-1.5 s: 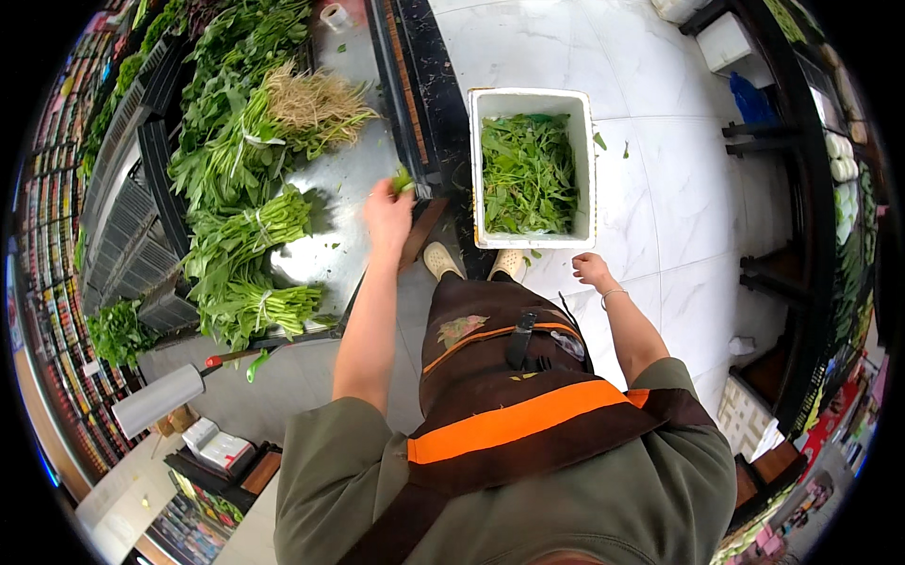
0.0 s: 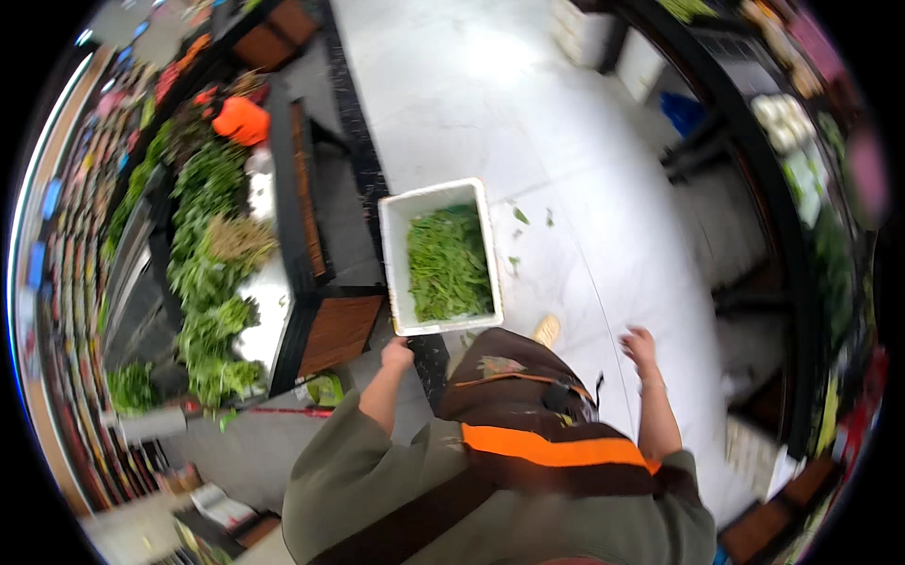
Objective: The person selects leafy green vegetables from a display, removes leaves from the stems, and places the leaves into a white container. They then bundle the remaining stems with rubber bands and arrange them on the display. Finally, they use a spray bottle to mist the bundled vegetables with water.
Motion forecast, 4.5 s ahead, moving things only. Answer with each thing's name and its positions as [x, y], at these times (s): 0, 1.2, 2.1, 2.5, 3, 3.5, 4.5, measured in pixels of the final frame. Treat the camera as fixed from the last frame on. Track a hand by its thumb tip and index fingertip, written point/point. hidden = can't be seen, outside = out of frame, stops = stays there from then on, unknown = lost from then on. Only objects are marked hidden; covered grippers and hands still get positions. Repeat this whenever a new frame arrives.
red and black cloth: hidden [262, 92] [262, 92] [263, 93] [264, 93] [242, 58] [229, 282]
left hand: [410, 349]/[405, 343] [415, 208]/[414, 216] [468, 196]/[471, 198] [411, 216]/[416, 223] [403, 187]/[411, 193] [277, 284]/[280, 288] [286, 329]/[284, 333]
right hand: [627, 331]/[625, 330] [545, 111]/[560, 119] [302, 92]/[299, 92] [273, 109]/[259, 112] [273, 110]/[270, 108] [241, 35]/[239, 42] [235, 290]/[240, 285]

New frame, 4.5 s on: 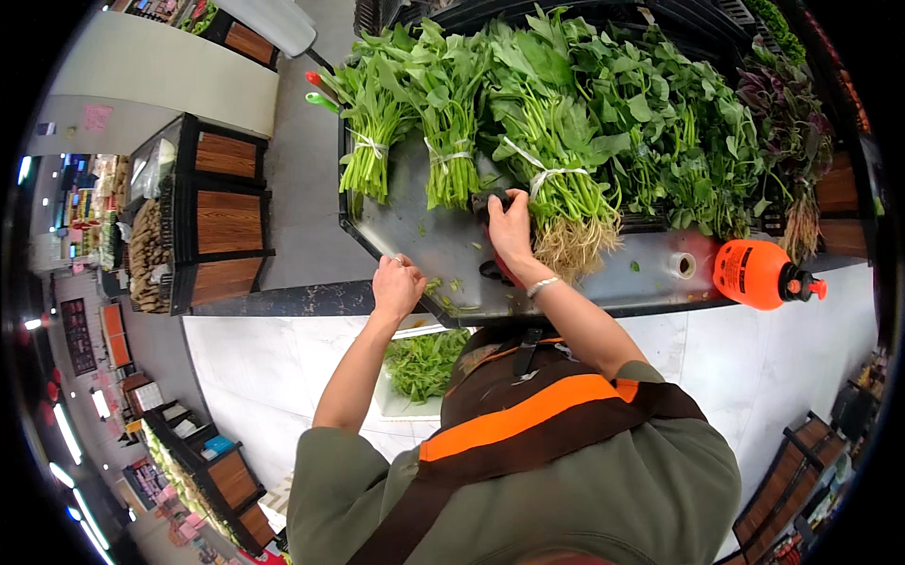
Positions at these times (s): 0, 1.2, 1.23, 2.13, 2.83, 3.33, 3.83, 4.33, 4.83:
red and black cloth: [493, 226] [495, 228] [494, 230] [506, 230] [470, 219] [452, 197] [426, 230] [422, 231] [462, 200]
tied bundle of greens with cut stems: [448, 127] [460, 118] [461, 120] [466, 112] [443, 102] [306, 98] [249, 179] [245, 187] [401, 102]
left hand: [423, 280]/[419, 274] [489, 142]/[428, 135] [489, 143]/[428, 135] [491, 135]/[432, 125] [453, 110]/[446, 123] [260, 128]/[292, 119] [209, 225]/[245, 195] [209, 245]/[241, 213] [414, 138]/[386, 114]
right hand: [492, 198]/[505, 195] [452, 201]/[464, 190] [452, 202]/[463, 192] [468, 214]/[472, 203] [470, 229]/[473, 231] [423, 217]/[427, 189] [388, 250]/[378, 240] [390, 251]/[388, 244] [456, 213]/[453, 199]

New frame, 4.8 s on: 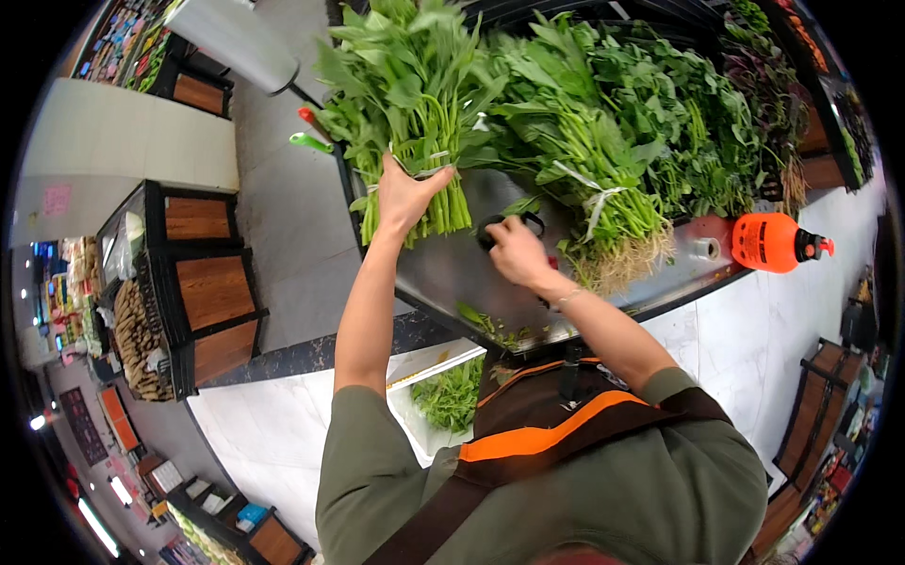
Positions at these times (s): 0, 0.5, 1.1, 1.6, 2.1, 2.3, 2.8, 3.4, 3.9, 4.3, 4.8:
red and black cloth: [515, 233] [572, 303] [622, 323] [633, 328] [615, 325] [615, 331] [642, 322] [654, 315] [661, 312] [675, 296] [580, 300]
tied bundle of greens with cut stems: [416, 130] [444, 153] stops
tied bundle of greens with roots: [591, 172] [591, 172] [578, 171] [453, 137] [320, 141] [347, 117] [377, 148] stops
tied bundle of greens with roots: hidden hidden hidden [578, 188] [578, 188] [578, 188] [578, 188] [578, 185] [583, 187] [558, 184] [423, 210]
left hand: [449, 171]/[403, 146] [538, 184]/[477, 141] [602, 184]/[525, 175] [425, 166]/[441, 162] [322, 210]/[318, 187] [363, 177]/[342, 153] [440, 146]/[383, 119] [605, 204]/[544, 197] [596, 190]/[584, 201] [541, 163]/[540, 178] [399, 218]/[431, 210]
right hand: [497, 244]/[490, 230] [576, 298]/[561, 286] [632, 317]/[618, 305] [641, 321]/[627, 312] [623, 317]/[613, 310] [621, 324]/[611, 316] [655, 314]/[642, 303] [669, 303]/[657, 290] [679, 296]/[665, 285] [688, 282]/[680, 267] [562, 291]/[566, 266]

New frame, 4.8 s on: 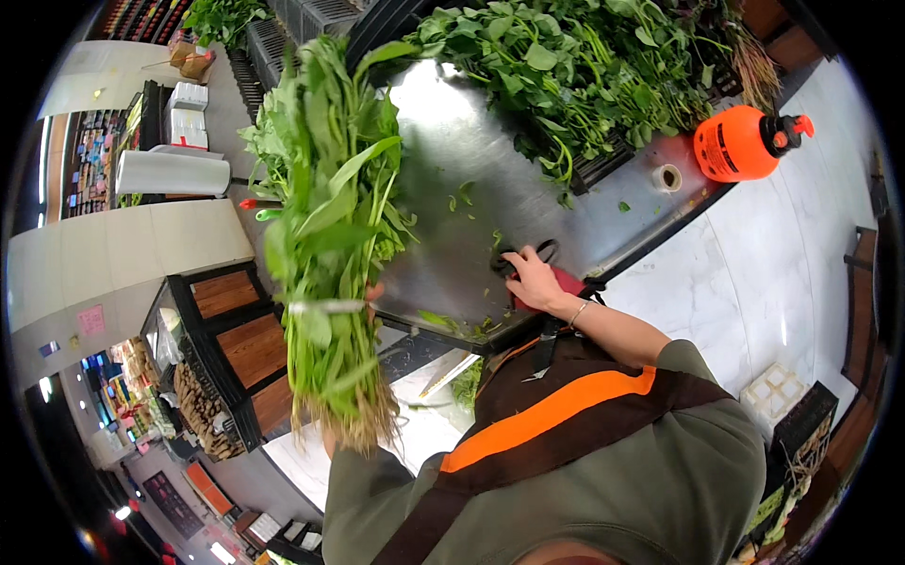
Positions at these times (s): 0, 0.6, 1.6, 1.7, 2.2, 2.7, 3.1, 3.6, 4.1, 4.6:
red and black cloth: [534, 278] [457, 184] [535, 282] [516, 306] [577, 264] [488, 304] [512, 296] [473, 317] [422, 388] [448, 380]
tied bundle of greens with roots: [331, 261] [224, 346] [448, 152] [453, 150] [456, 160] stops
small pile of green leaf scraps: [464, 325] [464, 325] [464, 325] [475, 328] [479, 324] [462, 319] [468, 324] [459, 326] [405, 400] hidden
left hand: [311, 276]/[341, 257] [279, 380]/[293, 358] [456, 161]/[440, 155] [464, 161]/[444, 161] [431, 249]/[411, 229] [445, 304]/[444, 298] [445, 319]/[442, 312] [458, 326]/[454, 309] [420, 403]/[406, 386] [484, 479]/[478, 475]
right hand: [513, 275]/[510, 250] [453, 193]/[436, 190] [531, 301]/[524, 277] [511, 319]/[500, 297] [580, 257]/[579, 230] [482, 306]/[472, 286] [530, 293]/[517, 276] [473, 324]/[471, 288] [435, 397]/[409, 369] [456, 387]/[435, 377]

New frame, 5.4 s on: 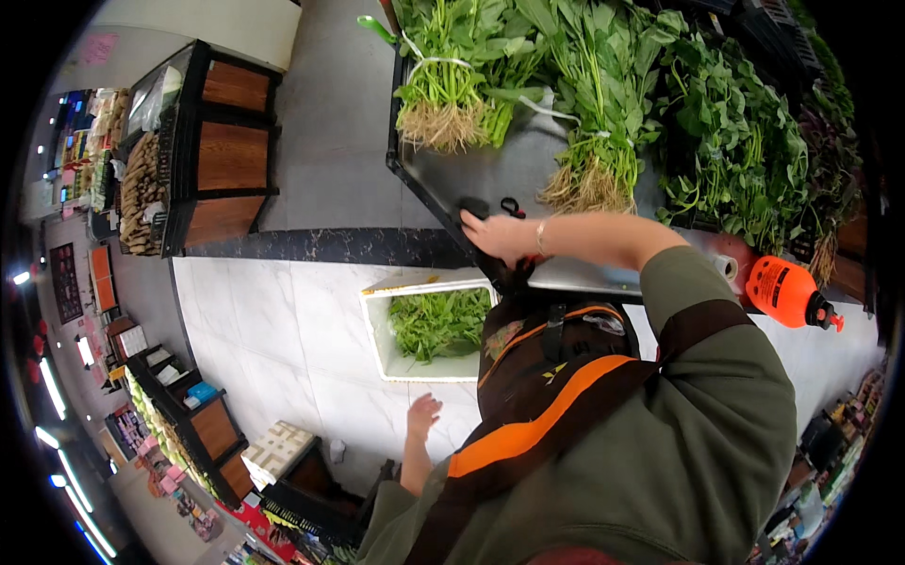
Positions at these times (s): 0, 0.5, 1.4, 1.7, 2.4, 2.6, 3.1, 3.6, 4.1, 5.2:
red and black cloth: [488, 223] [529, 258] [419, 369] [616, 321] [665, 272] [648, 267] [625, 275] [501, 272] [475, 282] [669, 266]
tied bundle of greens with roots: [445, 56] [445, 56] [445, 56] [445, 56] [445, 56] [445, 56] [445, 56] [445, 56] [445, 56] [454, 34]
left hand: [432, 404]/[431, 395] [439, 385]/[435, 377] [391, 391]/[389, 384] [412, 292]/[417, 294] [577, 287]/[568, 276] [569, 292]/[570, 284] [549, 290]/[553, 281] [430, 363]/[430, 358] [404, 360]/[400, 370] [470, 74]/[415, 23]
right hand: [514, 264]/[468, 232] [537, 281]/[523, 277] [419, 387]/[401, 368] [608, 327]/[592, 307] [633, 262]/[641, 239] [640, 275]/[633, 258] [615, 287]/[627, 267] [493, 276]/[488, 254] [466, 288]/[461, 268] [626, 305]/[640, 298]

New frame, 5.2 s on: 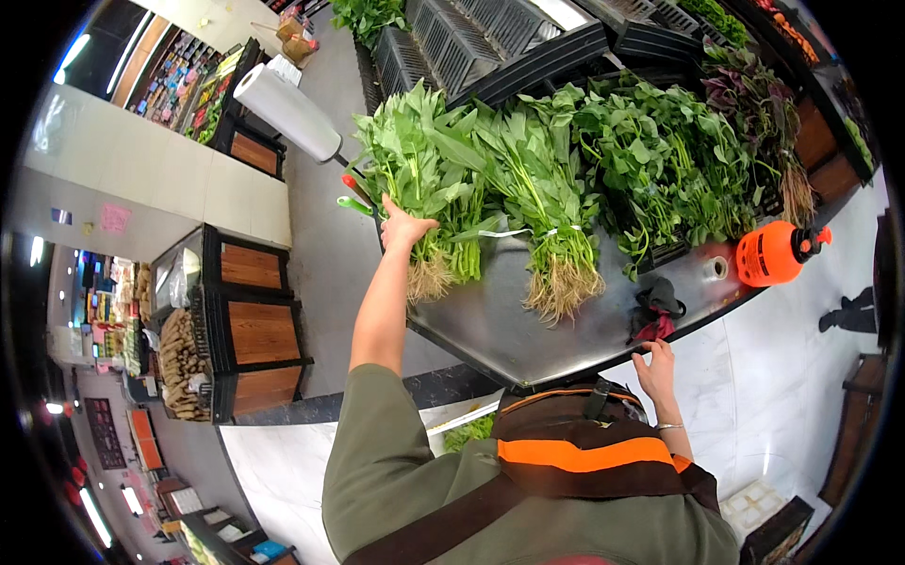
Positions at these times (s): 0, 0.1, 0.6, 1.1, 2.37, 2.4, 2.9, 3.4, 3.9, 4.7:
tied bundle of greens with roots: [412, 198] [403, 192] [360, 185] [410, 209] [420, 267] [425, 264] [500, 229] [553, 224] [546, 250] [543, 247]
tied bundle of greens with roots: [552, 209] [552, 209] [552, 209] [552, 209] [589, 237] [593, 238] [698, 283] stops
left hand: [435, 227]/[379, 197] [419, 220]/[366, 193] [329, 226]/[353, 210] [386, 252]/[404, 238] [430, 326]/[419, 304] [438, 325]/[421, 301] [524, 280]/[475, 264] [567, 272]/[512, 243] [509, 292]/[511, 279] [473, 242]/[439, 233]
right hand: [635, 359]/[645, 346] [633, 357]/[642, 346] [621, 339]/[627, 326] [602, 286]/[608, 277] [565, 286]/[604, 235] [562, 286]/[603, 234] [671, 369]/[669, 376] [612, 372]/[620, 366] [594, 340]/[596, 338] [539, 308]/[577, 273]

